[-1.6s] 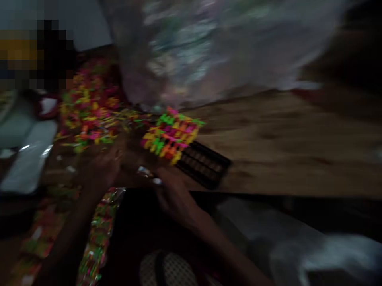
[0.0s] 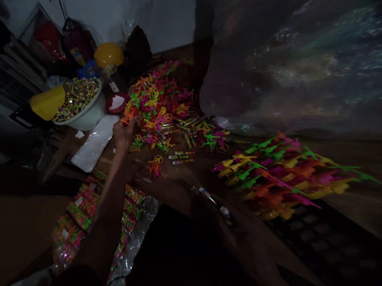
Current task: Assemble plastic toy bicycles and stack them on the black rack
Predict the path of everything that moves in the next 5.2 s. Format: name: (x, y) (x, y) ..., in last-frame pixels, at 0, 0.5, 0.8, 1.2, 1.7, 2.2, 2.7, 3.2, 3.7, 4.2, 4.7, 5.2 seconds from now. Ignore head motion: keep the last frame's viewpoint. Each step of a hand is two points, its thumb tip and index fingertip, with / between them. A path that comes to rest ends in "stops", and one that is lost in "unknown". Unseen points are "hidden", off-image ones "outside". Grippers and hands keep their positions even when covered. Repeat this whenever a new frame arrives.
orange toy bicycle: (127, 118) (185, 172) (202, 184) (180, 183) (186, 195) (238, 229) outside (378, 262) (354, 262) outside outside outside
bunch of wrapped candy sticks: (212, 203) (247, 225) (260, 225) (232, 224) (204, 222) (265, 268) outside outside outside outside (375, 285) (329, 234)
left hand: (135, 117)/(134, 121) (189, 179)/(188, 180) (208, 192)/(201, 189) (184, 187)/(181, 184) (191, 198)/(188, 191) (253, 244)/(243, 221) (367, 260)/(334, 214) (331, 267)/(301, 225) (328, 262)/(292, 238) (350, 269)/(325, 246) unknown
right hand: (211, 207)/(202, 196) (229, 220)/(222, 212) (237, 218)/(230, 209) (201, 190)/(196, 175) (201, 219)/(191, 201) (238, 250)/(227, 228) (322, 263)/(302, 242) (326, 271)/(308, 244) (302, 261)/(289, 248) (322, 272)/(298, 249) (340, 255)/(335, 246) (333, 223)/(322, 222)

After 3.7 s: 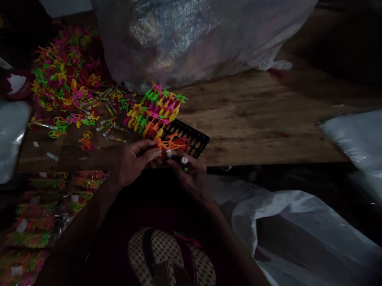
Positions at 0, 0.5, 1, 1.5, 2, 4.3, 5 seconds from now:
orange toy bicycle: (173, 145) (181, 144) (197, 138) (188, 124) (176, 129) (166, 136) (166, 136)
pink toy bicycle with green and yellow wheels: (76, 119) (76, 119) (76, 119) (76, 119) (76, 119) (76, 119) (81, 124)
bunch of wrapped candy sticks: (184, 162) (185, 164) (192, 155) (177, 141) (167, 141) hidden (117, 152)
left hand: (165, 150)/(160, 149) (172, 149)/(171, 146) unknown
right hand: (167, 160)/(164, 157) (173, 159)/(167, 155) (182, 149)/(182, 147) (176, 134)/(175, 136) (169, 133)/(167, 139) unknown

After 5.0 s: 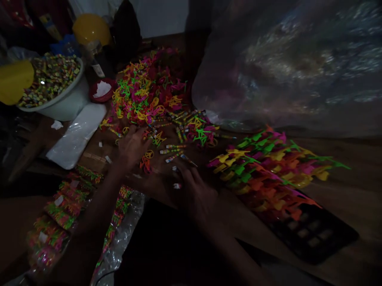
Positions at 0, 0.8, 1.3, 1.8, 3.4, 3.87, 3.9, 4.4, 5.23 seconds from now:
pink toy bicycle with green and yellow wheels: (147, 134) (158, 174) (186, 199) (185, 200) (231, 218) (193, 184) (192, 183) (218, 204) (236, 196)
bunch of wrapped candy sticks: (177, 180) (200, 191) (197, 212) (218, 209) (252, 225) (248, 225) (244, 224) (234, 218) (220, 209)
left hand: (146, 138)/(146, 128) (150, 165)/(151, 156) (178, 174)/(177, 166) (194, 198)/(185, 186) (220, 208)/(205, 191) (192, 181)/(187, 176) (190, 180)/(186, 177) (202, 188)/(208, 187) (236, 199)/(220, 190)
right hand: (176, 177)/(176, 167) (183, 190)/(176, 182) (183, 205)/(180, 190) (190, 202)/(186, 204) (224, 225)/(217, 223) (232, 222)/(222, 218) (227, 222)/(217, 219) (221, 215)/(214, 205) (215, 209)/(211, 198)

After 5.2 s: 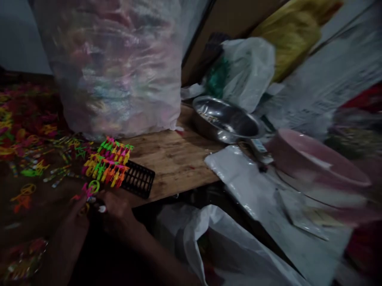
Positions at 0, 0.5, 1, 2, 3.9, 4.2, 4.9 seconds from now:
pink toy bicycle with green and yellow wheels: (89, 192) (94, 189) (116, 213) (141, 158) (137, 159) stops
green toy bicycle with orange handlebar: (35, 169) (35, 169) (35, 169) (35, 169) (35, 169) (35, 169) outside
bunch of wrapped candy sticks: (101, 208) (111, 198) hidden hidden (123, 219) (90, 226) (96, 218)
left hand: (95, 194)/(90, 194) (95, 190)/(93, 190) (111, 210)/(115, 208) (125, 166)/(130, 152) (54, 162)/(58, 159) outside outside
right hand: (98, 210)/(94, 204) (104, 203)/(97, 193) (104, 228)/(109, 232) (137, 162)/(132, 163) (105, 224)/(103, 221) (75, 228)/(76, 237) (92, 217)/(81, 219)

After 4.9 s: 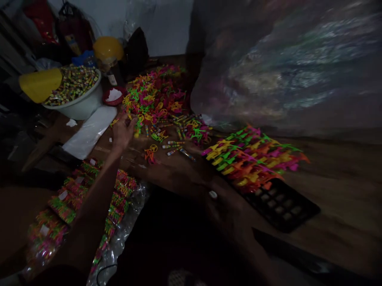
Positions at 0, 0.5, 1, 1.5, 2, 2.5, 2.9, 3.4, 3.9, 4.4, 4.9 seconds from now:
green toy bicycle with orange handlebar: (138, 126) (152, 130) (180, 171) (197, 211) (226, 198) (255, 201) (294, 219) (306, 242) (306, 201) (284, 179) hidden
bunch of wrapped candy sticks: (213, 195) (203, 199) (238, 201) (220, 223) (235, 214) (263, 221) (283, 226) (287, 238) hidden hidden hidden
left hand: (141, 118)/(137, 120) (150, 116)/(150, 121) (183, 164)/(182, 162) (214, 212)/(211, 213) (232, 201)/(225, 195) (264, 203)/(247, 207) (312, 223)/(290, 220) (299, 223)/(277, 218) (303, 169)/(311, 160) (282, 167)/(297, 154) (318, 178)/(324, 150)
right hand: (208, 192)/(195, 186) (200, 193)/(191, 194) (231, 199)/(219, 188) (224, 220)/(208, 193) (237, 216)/(228, 208) (262, 227)/(246, 218) (274, 228)/(260, 219) (286, 250)/(272, 257) (287, 203)/(279, 193) (272, 185)/(259, 187) (259, 186)/(253, 188)

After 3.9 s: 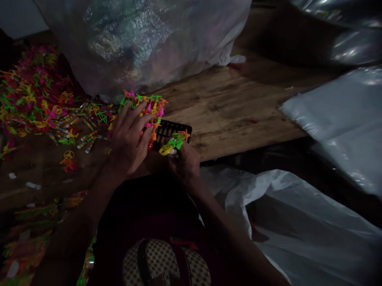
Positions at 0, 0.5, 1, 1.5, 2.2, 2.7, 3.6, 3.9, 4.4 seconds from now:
green toy bicycle with orange handlebar: (174, 143) (161, 134) hidden hidden (148, 146) stops
green toy bicycle with pink handlebar: (117, 157) (117, 157) (117, 157) (117, 157) (107, 159) (128, 178) (138, 190) (142, 192) (142, 185)
bunch of wrapped candy sticks: hidden hidden hidden (183, 168) (175, 166) (137, 175) (143, 185) (147, 186) (148, 180)
left hand: (151, 129)/(155, 119) (150, 130)/(155, 114) (165, 128)/(161, 106) (155, 126)/(155, 108) (107, 162)/(110, 159) (129, 174)/(132, 172) (141, 183)/(144, 184) (144, 187)/(147, 186) (144, 178)/(145, 180)
right hand: (168, 151)/(164, 145) (158, 143)/(156, 148) (155, 147)/(155, 150) (164, 162)/(160, 152) (161, 166)/(155, 163) (140, 179)/(134, 177) (146, 189)/(141, 185) (151, 192)/(143, 186) (155, 183)/(146, 174)

